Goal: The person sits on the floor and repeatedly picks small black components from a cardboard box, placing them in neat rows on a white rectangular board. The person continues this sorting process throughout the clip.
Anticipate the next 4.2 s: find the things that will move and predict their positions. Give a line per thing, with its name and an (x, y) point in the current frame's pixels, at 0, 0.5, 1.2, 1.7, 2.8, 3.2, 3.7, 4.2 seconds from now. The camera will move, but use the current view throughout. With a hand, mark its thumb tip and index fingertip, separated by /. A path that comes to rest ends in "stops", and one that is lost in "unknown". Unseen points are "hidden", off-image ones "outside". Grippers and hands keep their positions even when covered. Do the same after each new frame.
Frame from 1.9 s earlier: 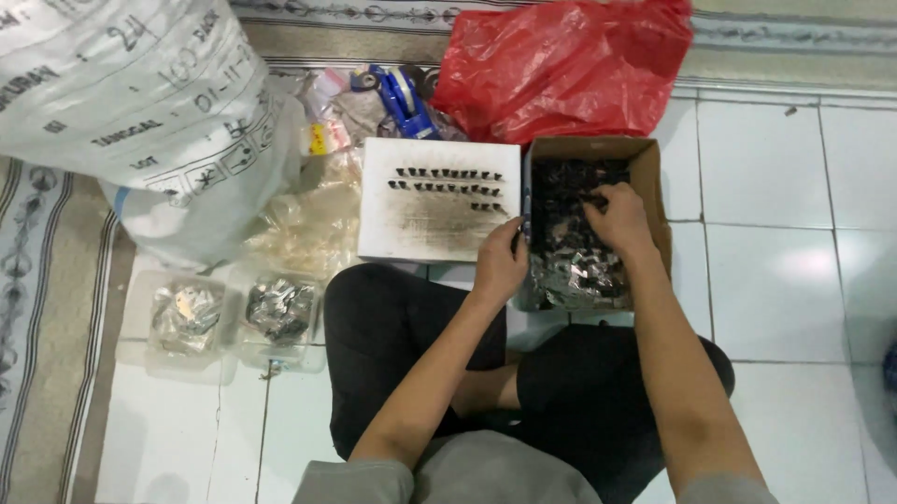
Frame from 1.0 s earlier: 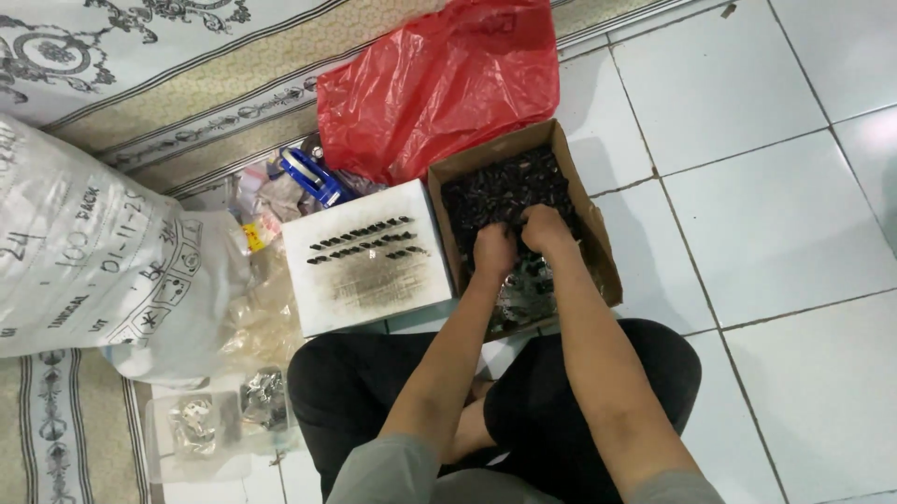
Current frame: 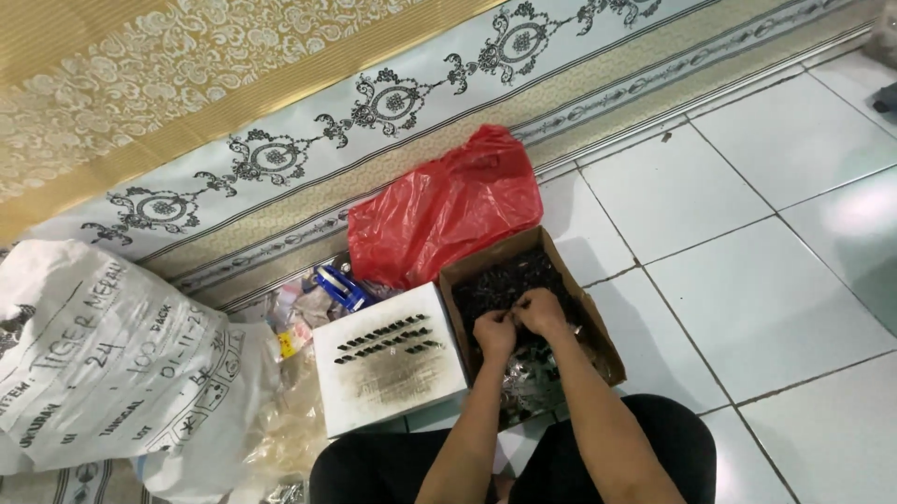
small black component: (513, 309) (510, 301) (508, 297) (500, 314) (400, 351) (399, 341) (403, 340) (396, 357)
left hand: (507, 315)/(508, 312) (503, 307)/(501, 304) (508, 302)/(507, 296) (502, 319)/(501, 310) (396, 373)/(394, 359) (397, 370)/(389, 349) (401, 369)/(396, 348) (397, 377)/(393, 356)
right hand: (514, 307)/(517, 305) (516, 291)/(515, 289) (517, 290)/(517, 289) (505, 312)/(504, 310) (414, 347)/(411, 341) (412, 339)/(411, 338) (416, 341)/(413, 336) (455, 307)/(456, 299)

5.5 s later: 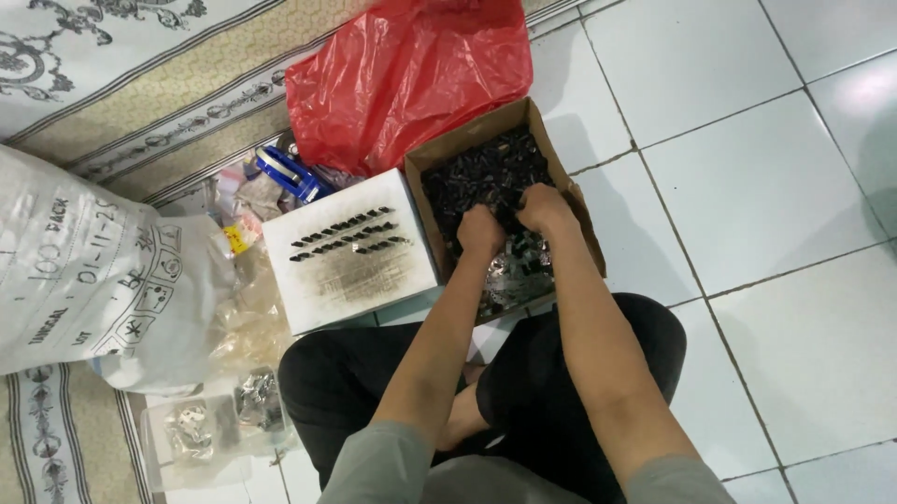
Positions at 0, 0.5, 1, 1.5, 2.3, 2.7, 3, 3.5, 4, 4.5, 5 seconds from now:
small black component: hidden hidden hidden hidden hidden hidden (509, 191) (511, 183) (483, 239) (453, 284) (401, 299)
left hand: (490, 225)/(492, 229) (511, 207)/(507, 198) (507, 201)/(508, 191) (509, 201)/(510, 192) (502, 224)/(497, 218) (497, 233)/(492, 228) (498, 219)/(491, 212) (485, 209)/(485, 205) (481, 241)/(481, 233) (449, 288)/(450, 279) (398, 291)/(398, 284)
right hand: (521, 213)/(523, 206) (510, 202)/(515, 201) (508, 197)/(515, 201) (503, 192)/(516, 200) (524, 200)/(521, 193) (513, 198)/(514, 203) (512, 189)/(513, 185) (514, 177)/(516, 177) (488, 239)/(489, 235) (462, 276)/(464, 282) (403, 286)/(403, 288)

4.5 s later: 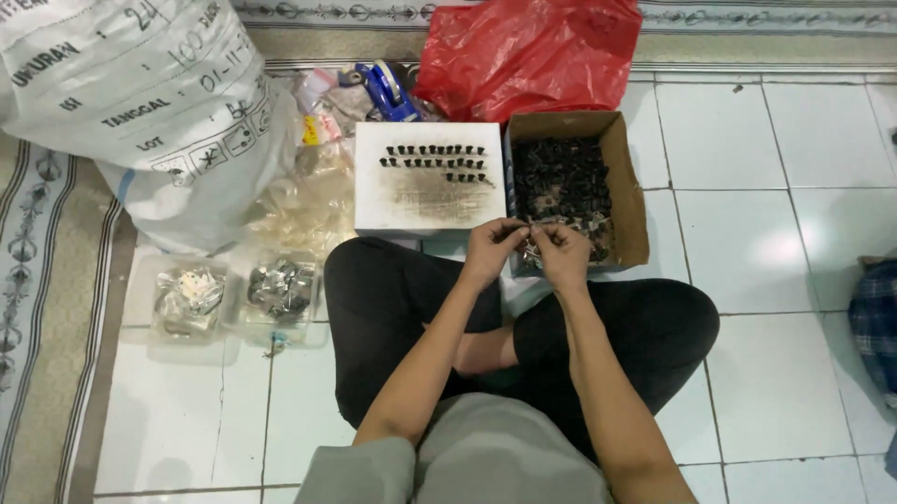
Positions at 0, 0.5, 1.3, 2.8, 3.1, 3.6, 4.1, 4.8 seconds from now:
small black component: (530, 227) (481, 225) (441, 180) (432, 178) stops
left hand: (528, 229)/(528, 223) (482, 217)/(481, 212) (421, 200)/(421, 183) (554, 214)/(548, 204) (536, 194)/(544, 190) (533, 190)/(533, 191) (537, 183)/(536, 183) (532, 173)/(531, 177)
right hand: (538, 225)/(535, 232) (488, 214)/(485, 217) (442, 182)/(439, 176) (579, 242)/(586, 237) (563, 211)/(558, 205) (559, 189)/(556, 200) (558, 191)/(554, 200) (565, 183)/(555, 177)

